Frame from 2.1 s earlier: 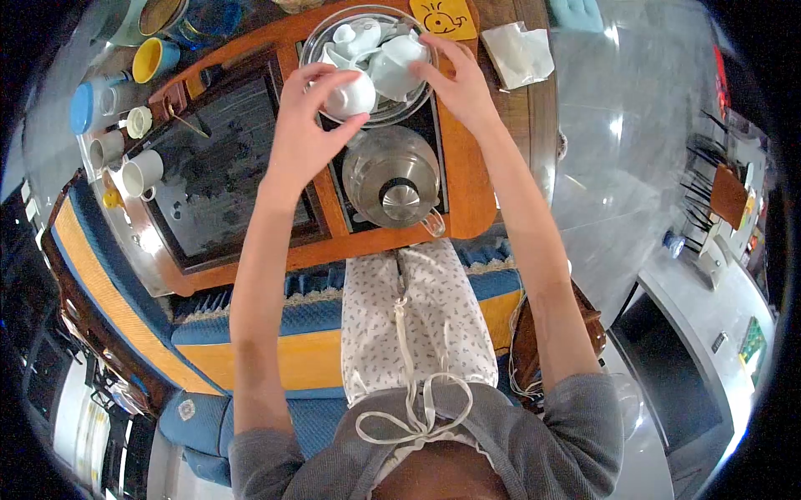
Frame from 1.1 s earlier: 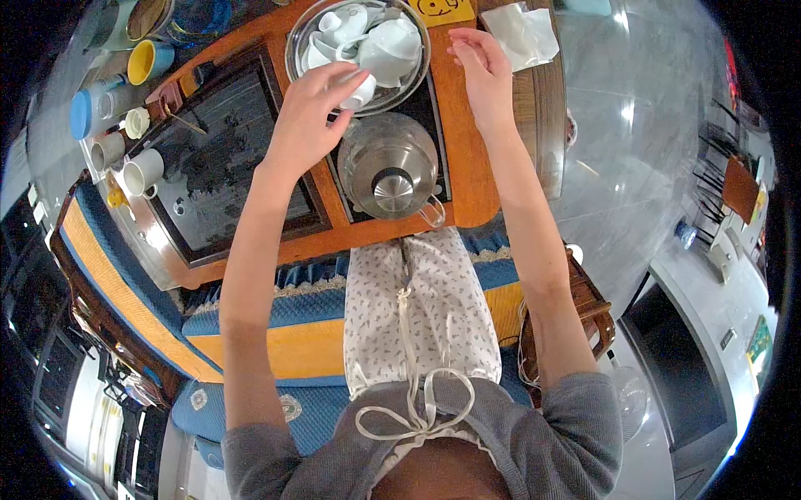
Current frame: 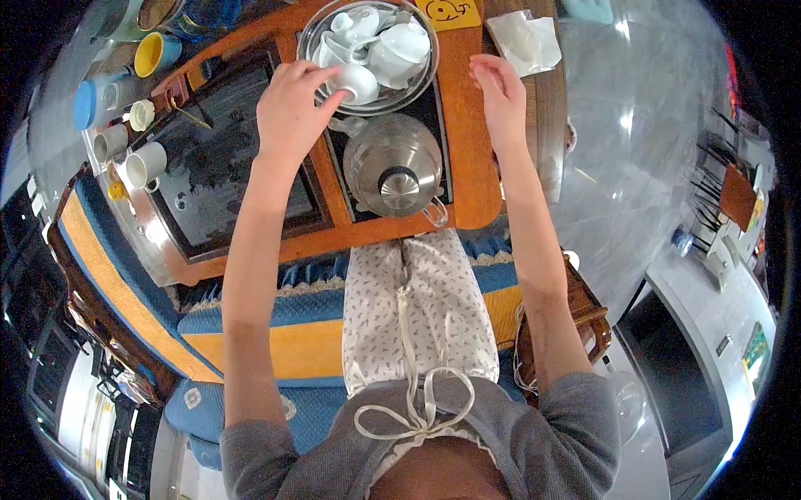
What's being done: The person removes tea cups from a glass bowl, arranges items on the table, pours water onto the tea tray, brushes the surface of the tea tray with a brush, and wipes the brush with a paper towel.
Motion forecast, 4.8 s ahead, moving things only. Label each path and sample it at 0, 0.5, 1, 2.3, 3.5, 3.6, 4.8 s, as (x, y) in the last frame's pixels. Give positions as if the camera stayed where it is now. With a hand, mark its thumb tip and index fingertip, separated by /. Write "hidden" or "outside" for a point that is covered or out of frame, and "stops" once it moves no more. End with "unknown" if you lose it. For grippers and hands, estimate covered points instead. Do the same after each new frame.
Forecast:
glass lid with metal knob: hidden hidden outside outside (367, 51) (365, 51) (365, 44)
left hand: (343, 93)/(336, 69) (314, 91)/(302, 61) (256, 326)/(250, 321) (344, 341)/(349, 340) (342, 336)/(345, 332) (341, 335)/(344, 331) (303, 298)/(308, 291)
right hand: (476, 66)/(473, 60) (493, 80)/(490, 71) outside outside (388, 79)/(422, 8) (383, 76)/(422, 7) (483, 291)/(483, 282)

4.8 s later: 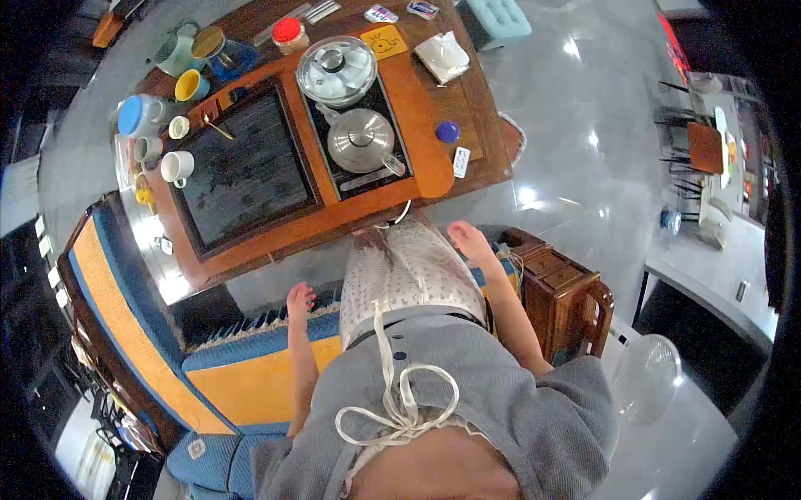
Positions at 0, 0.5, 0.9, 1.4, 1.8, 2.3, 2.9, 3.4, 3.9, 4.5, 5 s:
glass kettle with steel lid: (362, 140) (362, 140) (362, 140) (362, 140) (362, 140) (361, 138) (363, 138) (355, 142) (362, 140) (310, 158) (252, 185)
left hand: (301, 284)/(305, 281) (241, 315)/(241, 293) (275, 317)/(269, 298) (309, 333)/(313, 316) (331, 338)/(332, 331) (421, 345)/(426, 340) (212, 347)/(217, 344) (250, 327)/(256, 328) (203, 313)/(206, 311) (219, 308)/(223, 308) (184, 211)/(191, 212)
right hand: (449, 231)/(450, 230) (497, 266)/(486, 247) (521, 235)/(495, 212) (445, 183)/(439, 178) (390, 178)/(398, 162) (404, 146)/(410, 134) (392, 166)/(398, 171) (408, 141)/(414, 138) (396, 129)/(408, 136) (343, 142)/(358, 154) (262, 160)/(287, 166)

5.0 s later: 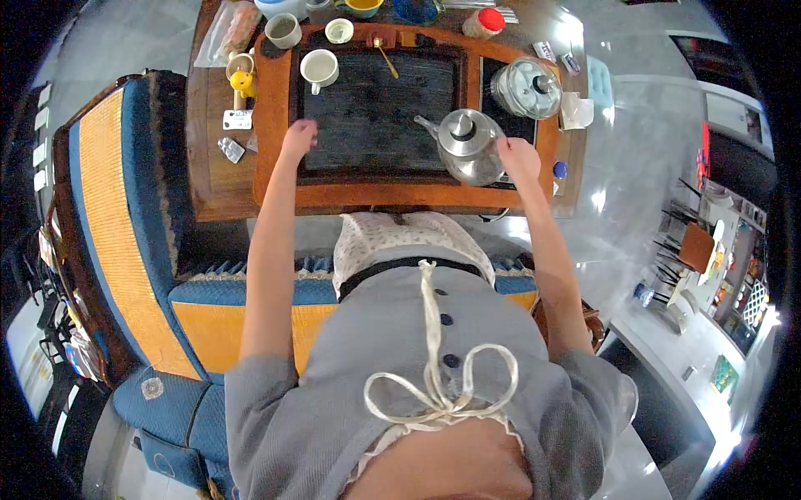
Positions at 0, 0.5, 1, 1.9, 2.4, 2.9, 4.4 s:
glass kettle with steel lid: (472, 146) (461, 140) (441, 143) (425, 133) (446, 144) (467, 147) (469, 147)
white mug: (319, 69) (320, 69) (312, 76) (269, 75) stops
gold spoon: (387, 59) (387, 59) (387, 59) (387, 59) (387, 59) (383, 52) (392, 33)
left hand: (315, 122)/(314, 125) (321, 79)/(325, 87) (307, 93)/(312, 102) (266, 92)/(275, 97) (353, 89)/(352, 87) (388, 67)/(389, 66) (383, 36)/(386, 34)
right hand: (502, 135)/(506, 149) (491, 131)/(496, 150) (463, 137)/(475, 153) (443, 131)/(455, 143) (471, 152)/(478, 164) (488, 166)/(490, 180) (484, 164)/(488, 180)

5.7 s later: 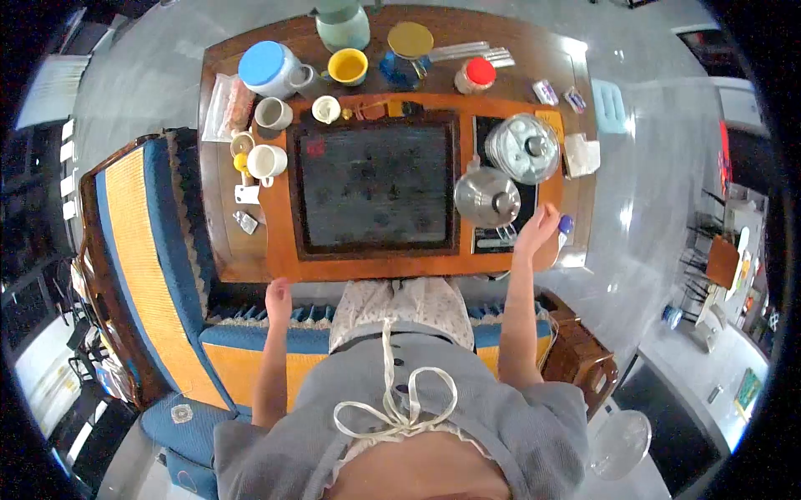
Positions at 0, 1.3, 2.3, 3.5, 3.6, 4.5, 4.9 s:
green thermos jug: (342, 24) (335, 21) (371, 230) (390, 230) (403, 232) (377, 257) (406, 264)
left hand: (286, 286)/(285, 280) (287, 254)/(276, 219) (293, 292)/(283, 280) (310, 329)/(311, 328) (309, 328)/(311, 327) (306, 322)/(308, 321) (303, 318)/(306, 319)
right hand: (540, 205)/(545, 202) outside (385, 202)/(395, 210) (395, 187)/(392, 212) (413, 187)/(409, 211) (368, 223)/(372, 239) (409, 230)/(409, 255)

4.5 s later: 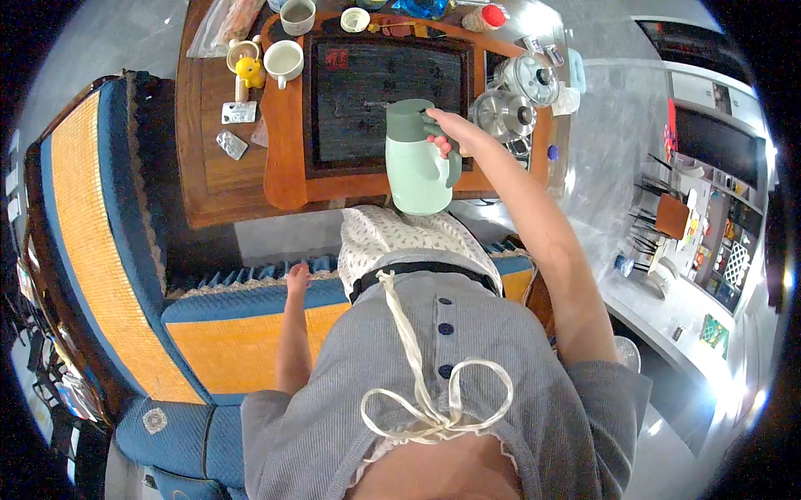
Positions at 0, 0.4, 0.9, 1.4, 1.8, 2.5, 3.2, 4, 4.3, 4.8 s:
green thermos jug: (418, 157) (450, 163) (480, 107) outside outside outside outside stops
tea brush with dark handle: (425, 30) (425, 30) (425, 30) (425, 30) (425, 30) (425, 30) (431, 38) (331, 57) (366, 56) (424, 67)
left hand: (304, 263)/(305, 263) (301, 258)/(302, 260) (288, 250)/(291, 253) (303, 270)/(306, 271) (331, 314)/(337, 314) (332, 306)/(338, 307) (333, 326)/(339, 325) (295, 185)/(288, 150) (299, 181)/(289, 153) (298, 149)/(284, 134)
right hand: (427, 111)/(427, 130) (470, 120)/(465, 147) (541, 89)/(518, 110) outside outside outside (447, 40)/(446, 31) (345, 51)/(345, 53) (381, 53)/(382, 52) (429, 57)/(430, 58)

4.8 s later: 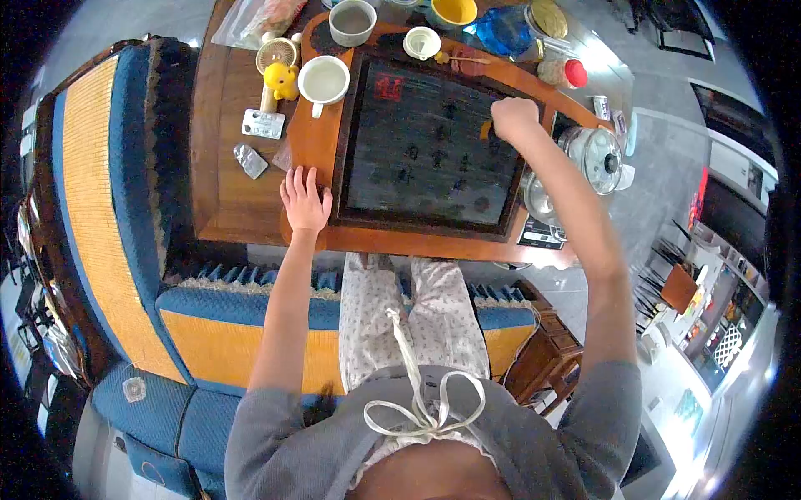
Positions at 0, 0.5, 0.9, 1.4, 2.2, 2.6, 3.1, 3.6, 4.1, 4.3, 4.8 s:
tea brush with dark handle: (492, 127) (403, 93) (421, 105) (447, 122) (420, 164) (410, 127) (392, 100) (388, 47) (390, 77) (398, 107) (392, 98)
right hand: (502, 120)/(501, 119) (398, 78)/(401, 78) (384, 90)/(381, 86) (445, 127)/(451, 118) (406, 182)/(406, 166) (400, 144)/(402, 127) (381, 89)/(397, 89) (378, 41)/(386, 43) (375, 93)/(380, 81) (389, 119)/(391, 109) (382, 109)/(382, 100)

